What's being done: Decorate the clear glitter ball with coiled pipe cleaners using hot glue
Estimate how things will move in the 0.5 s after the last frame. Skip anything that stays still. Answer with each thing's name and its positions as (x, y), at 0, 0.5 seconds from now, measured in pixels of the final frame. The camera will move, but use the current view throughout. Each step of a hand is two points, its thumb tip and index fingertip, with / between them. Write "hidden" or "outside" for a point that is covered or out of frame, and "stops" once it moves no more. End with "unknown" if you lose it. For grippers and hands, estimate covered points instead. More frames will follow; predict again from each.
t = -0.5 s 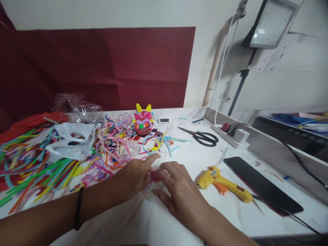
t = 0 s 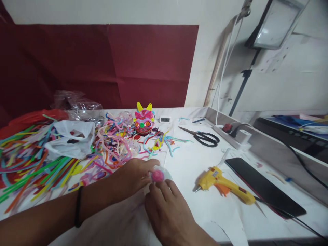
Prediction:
left hand: (154, 177)/(157, 171) (154, 175)/(157, 179)
right hand: (148, 200)/(144, 198) (156, 203)/(148, 202)

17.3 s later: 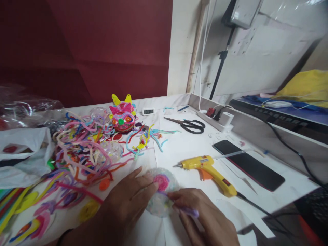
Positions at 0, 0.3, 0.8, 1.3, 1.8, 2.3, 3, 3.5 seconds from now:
clear glitter ball with pink coil: (161, 192) (160, 192) (160, 192) (160, 194) (163, 196) (164, 195) (161, 190) (152, 195)
light purple pipe cleaner: (180, 206) (180, 196) (178, 186) (174, 176) (173, 171) (170, 169) (166, 169) (161, 174)
right hand: (183, 207)/(175, 209) (180, 198)/(176, 198) (176, 187)/(174, 191) (172, 181)/(175, 190) (172, 180)/(173, 185) (174, 175)/(174, 183) (173, 177)/(166, 179) (166, 184)/(161, 184)

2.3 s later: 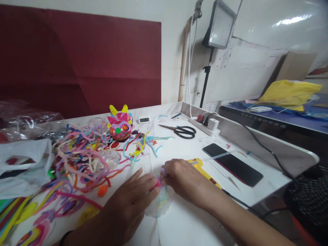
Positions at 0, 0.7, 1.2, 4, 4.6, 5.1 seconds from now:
clear glitter ball with pink coil: (158, 195) (156, 193) (147, 198) (144, 179) (143, 186) (149, 198)
light purple pipe cleaner: (163, 172) (160, 172) (156, 177) (151, 175) stops
left hand: (139, 203)/(162, 193) (154, 210)/(149, 181) (144, 221)/(145, 181) unknown
right hand: (167, 178)/(167, 184) (167, 180)/(160, 182) (160, 187)/(156, 187) (146, 188)/(144, 168) (151, 188)/(144, 168) (155, 176)/(150, 177)

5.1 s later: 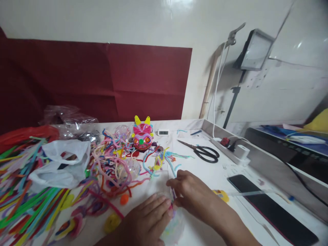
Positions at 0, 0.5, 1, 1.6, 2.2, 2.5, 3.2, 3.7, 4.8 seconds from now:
clear glitter ball with pink coil: (171, 220) (166, 214) (166, 215) (164, 215) (165, 217) (165, 217) stops
light purple pipe cleaner: (174, 198) (174, 196) (173, 196) (171, 196) (172, 196) (171, 200) (169, 202) (167, 203) (170, 206)
left hand: (169, 238)/(171, 213) (157, 220)/(159, 193) (163, 227)/(164, 198) (162, 230)/(171, 204) (161, 213)/(164, 210) (160, 213)/(168, 206) (158, 228)/(166, 206) (160, 214)/(164, 208) (160, 215)/(163, 210)
right hand: (177, 198)/(173, 197) (174, 199)/(169, 193) (174, 205)/(167, 193) (167, 204)/(165, 194) (169, 198)/(168, 194) (168, 196)/(168, 196) (167, 198)/(167, 201) (167, 200)/(166, 200) (170, 208)/(162, 200)

